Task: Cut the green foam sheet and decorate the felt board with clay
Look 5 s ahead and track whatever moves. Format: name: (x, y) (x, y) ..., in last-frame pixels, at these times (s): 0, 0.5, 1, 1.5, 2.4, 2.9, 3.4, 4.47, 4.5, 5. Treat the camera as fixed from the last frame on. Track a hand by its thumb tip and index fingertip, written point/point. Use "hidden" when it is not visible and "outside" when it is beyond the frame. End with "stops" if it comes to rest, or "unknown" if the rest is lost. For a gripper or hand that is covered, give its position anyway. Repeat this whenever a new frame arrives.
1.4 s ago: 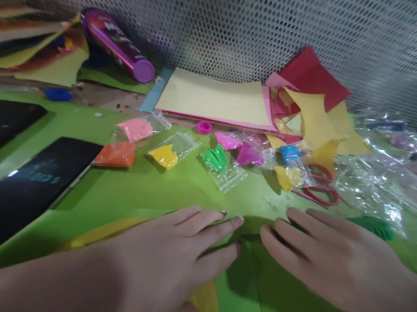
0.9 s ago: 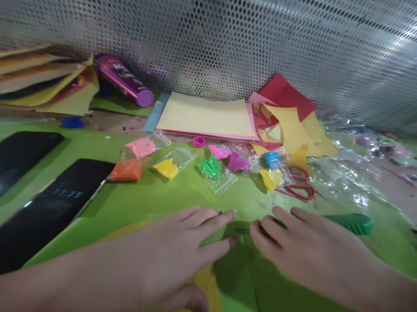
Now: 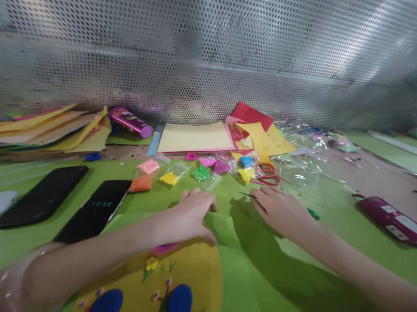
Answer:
green foam sheet with decorated yellow felt circle: (160, 277) (160, 285) (170, 274) (172, 271) (173, 274) (175, 270) (173, 272) (161, 244) stops
green utility knife: (309, 212) (275, 223) (286, 217) (298, 211) (298, 211) (274, 202) (280, 219) (252, 224) (252, 223) (247, 220)
left hand: (216, 229)/(212, 213) (206, 232)/(198, 231) (212, 210)/(207, 206) (198, 222)/(194, 222) (193, 222)/(198, 225) (194, 221)/(203, 195) (216, 241)/(228, 214) (228, 247)/(230, 221) (227, 244)/(230, 221) (221, 236)/(227, 221)
right hand: (254, 204)/(255, 201) (249, 230)/(249, 221) (261, 196)/(260, 188) (262, 212)/(240, 205) (280, 221)/(262, 226) (270, 205)/(265, 194) (278, 187)/(267, 191) (251, 219)/(240, 219) (250, 219)/(240, 220) (233, 224)/(234, 225)

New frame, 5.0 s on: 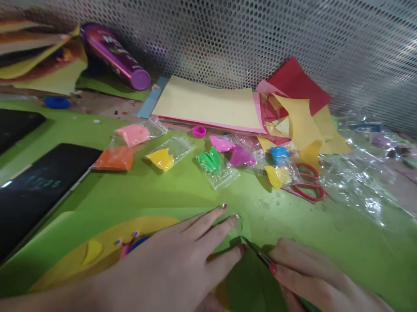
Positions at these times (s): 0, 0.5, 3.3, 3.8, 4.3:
green utility knife: (290, 288) (281, 282) hidden hidden hidden
left hand: (229, 280)/(239, 246) (230, 294)/(239, 250) (210, 250)/(239, 231) (209, 250)/(238, 230) (228, 285)/(236, 234)
right hand: (258, 280)/(256, 273) (286, 272)/(267, 290) unknown

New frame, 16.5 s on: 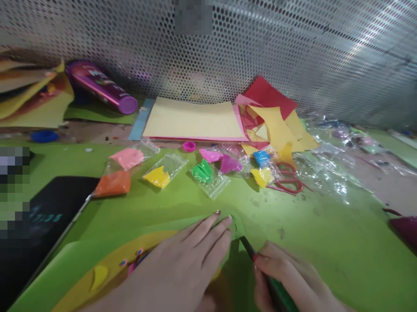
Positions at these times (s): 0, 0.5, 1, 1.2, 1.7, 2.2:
green utility knife: hidden (329, 286) (313, 295) (308, 298) outside outside
left hand: (218, 273)/(228, 232) (233, 291)/(227, 228) (205, 277)/(218, 230) (206, 277)/(217, 231) (203, 276)/(216, 233) (203, 277)/(213, 234)

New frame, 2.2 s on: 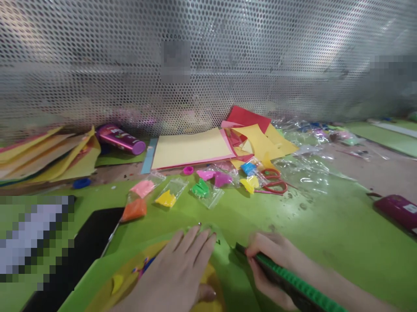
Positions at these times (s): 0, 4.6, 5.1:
green utility knife: (287, 279) (298, 236) (298, 236)
right hand: (240, 259)/(247, 261) (278, 208)/(270, 197) (278, 209)/(270, 197)

